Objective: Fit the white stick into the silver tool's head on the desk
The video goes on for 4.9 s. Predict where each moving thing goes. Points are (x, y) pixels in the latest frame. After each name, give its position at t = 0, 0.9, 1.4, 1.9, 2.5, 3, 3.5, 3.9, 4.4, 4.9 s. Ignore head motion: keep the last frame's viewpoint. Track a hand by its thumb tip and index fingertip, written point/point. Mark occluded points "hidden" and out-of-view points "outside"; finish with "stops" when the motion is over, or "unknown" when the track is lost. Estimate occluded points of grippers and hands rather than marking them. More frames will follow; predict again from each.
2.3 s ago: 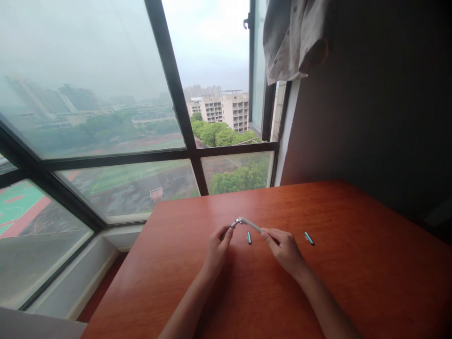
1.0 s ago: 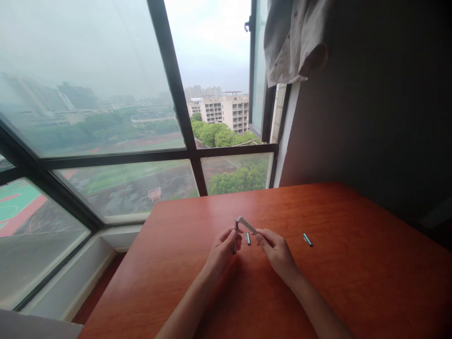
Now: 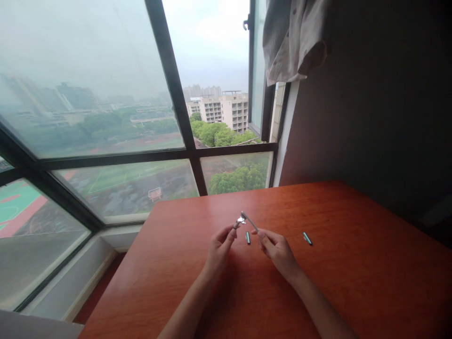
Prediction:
left hand: (237, 232)/(240, 225) (231, 228)/(232, 226) (237, 232)/(240, 227) (232, 231)/(236, 226) (230, 232)/(230, 231) stops

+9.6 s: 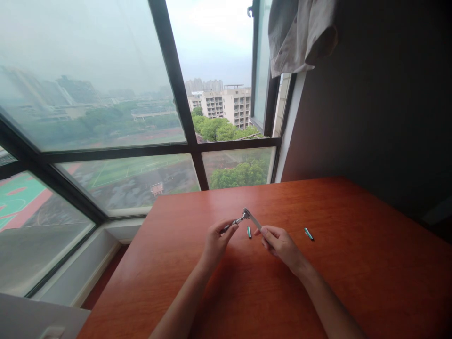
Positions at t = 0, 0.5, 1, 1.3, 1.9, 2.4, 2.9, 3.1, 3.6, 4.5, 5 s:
right hand: (262, 229)/(255, 236) (260, 231)/(254, 235) (260, 232)/(254, 234) (263, 228)/(254, 233) (261, 231)/(253, 229) (264, 227)/(259, 224) stops

